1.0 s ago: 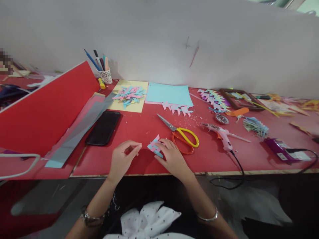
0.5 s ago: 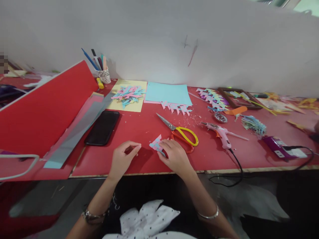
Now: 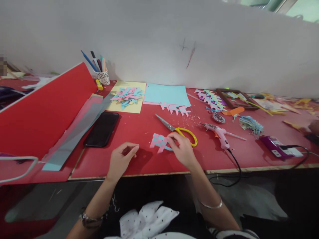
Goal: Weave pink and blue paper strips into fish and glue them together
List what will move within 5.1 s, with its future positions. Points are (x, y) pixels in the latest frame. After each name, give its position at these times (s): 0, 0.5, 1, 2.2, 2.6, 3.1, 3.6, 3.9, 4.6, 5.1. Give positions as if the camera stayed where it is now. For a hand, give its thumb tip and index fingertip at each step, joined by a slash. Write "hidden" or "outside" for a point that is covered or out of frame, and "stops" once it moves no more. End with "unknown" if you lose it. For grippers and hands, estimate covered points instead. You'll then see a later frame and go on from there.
pink and blue woven paper fish: (159, 142) (154, 146) stops
pink hot glue gun: (219, 133) (219, 133) (219, 133) (170, 138) (169, 138) (168, 138) (169, 138) (169, 138) (171, 137) (206, 130)
right hand: (167, 138)/(165, 143) (150, 138)/(150, 137) (212, 136)/(218, 138) (168, 148)/(176, 140) (167, 148)/(175, 141) (168, 148)/(175, 140) (169, 148)/(174, 140) (169, 148)/(174, 140) (169, 148)/(176, 139) (197, 138)/(205, 135)

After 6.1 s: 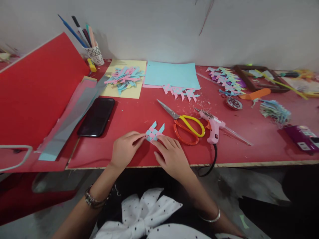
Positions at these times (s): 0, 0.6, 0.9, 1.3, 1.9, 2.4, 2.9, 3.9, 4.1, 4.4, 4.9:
pink and blue woven paper fish: (153, 134) (152, 134) (153, 134) (152, 135) (153, 135) (153, 135) (153, 135) (153, 145) stops
pink hot glue gun: (213, 123) (213, 123) (213, 123) (213, 123) (213, 123) (213, 123) (213, 123) (213, 123) (213, 123) (215, 122) (224, 113)
left hand: (145, 136)/(147, 137) (142, 138)/(146, 136) (142, 138)/(146, 135) (141, 138)/(145, 133) (141, 139)/(145, 136) (139, 140)/(144, 136) (140, 141)/(144, 136) (137, 140)/(140, 129) (139, 139)/(138, 128) (139, 139)/(139, 128) (145, 139)/(137, 125)
right hand: (156, 152)/(151, 143) (156, 151)/(151, 143) (156, 151)/(151, 143) (156, 152)/(151, 142) (156, 152)/(151, 142) (156, 152)/(151, 142) (156, 152)/(151, 142) (167, 145)/(162, 137) (203, 134)/(208, 126) (214, 135)/(216, 136) (233, 124)/(229, 125)

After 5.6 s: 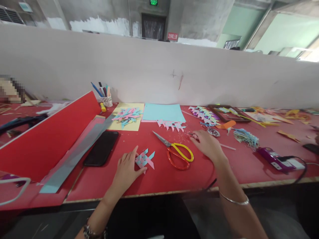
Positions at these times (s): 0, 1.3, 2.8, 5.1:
pink and blue woven paper fish: (144, 159) (135, 155) (140, 147) (142, 133)
pink hot glue gun: (195, 135) (207, 141) (207, 141) hidden
scissors with yellow and red handles: (173, 148) (173, 148) (171, 147) (151, 121)
pink and blue woven paper fish: (161, 123) (160, 122) (143, 129) (150, 133)
left hand: (142, 165)/(138, 148) (134, 163)/(129, 150) (143, 130)/(141, 133) (142, 133)/(138, 136)
right hand: (193, 137)/(192, 136) (162, 125)/(157, 120) (179, 156)/(174, 149) unknown

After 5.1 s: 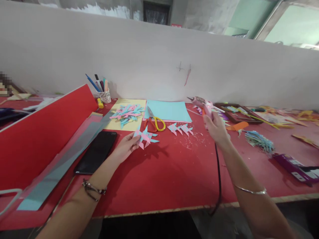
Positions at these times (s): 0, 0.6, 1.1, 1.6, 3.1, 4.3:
pink and blue woven paper fish: (144, 137) (148, 139) (148, 141) (148, 143) stops
left hand: (144, 137)/(139, 140) (149, 141)/(149, 143) (149, 143)/(146, 147) (151, 145)/(146, 149) stops

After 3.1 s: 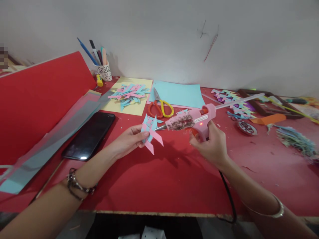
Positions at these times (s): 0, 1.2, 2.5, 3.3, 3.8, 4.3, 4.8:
pink and blue woven paper fish: (150, 131) (149, 132) (147, 132) (143, 131) (142, 130) (141, 130) (144, 132)
left hand: (152, 134)/(148, 138) (152, 134)/(148, 138) (151, 134)/(148, 135) (148, 132)/(145, 133) (147, 130)/(143, 134) (146, 130)/(142, 135) (148, 132)/(147, 132)

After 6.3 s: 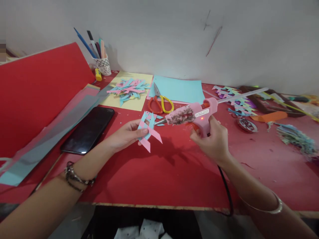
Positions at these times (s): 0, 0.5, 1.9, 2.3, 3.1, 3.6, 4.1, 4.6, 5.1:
pink and blue woven paper fish: (147, 131) (147, 132) (147, 126) (146, 125) (141, 128) (146, 130) (148, 130) (147, 130) (150, 135)
pink hot glue gun: (197, 114) (198, 113) (229, 141) stops
pink and blue woven paper fish: (183, 108) (183, 108) (183, 108) (183, 111) (164, 128) (169, 126) (170, 140) (176, 134) (177, 137)
left hand: (152, 132)/(145, 137) (152, 132)/(145, 138) (151, 129)/(148, 127) (149, 127)/(150, 128) (143, 127)/(146, 129) (151, 131)/(147, 133) (152, 133)/(144, 135) (152, 132)/(146, 133) (155, 137)/(150, 136)
right hand: (193, 128)/(204, 129) (194, 127)/(204, 129) (203, 112)/(200, 112) (182, 112)/(184, 109) (172, 127)/(168, 130) (179, 127)/(181, 128) (174, 141)/(172, 130) (177, 135)/(176, 133) (178, 135)/(182, 140)

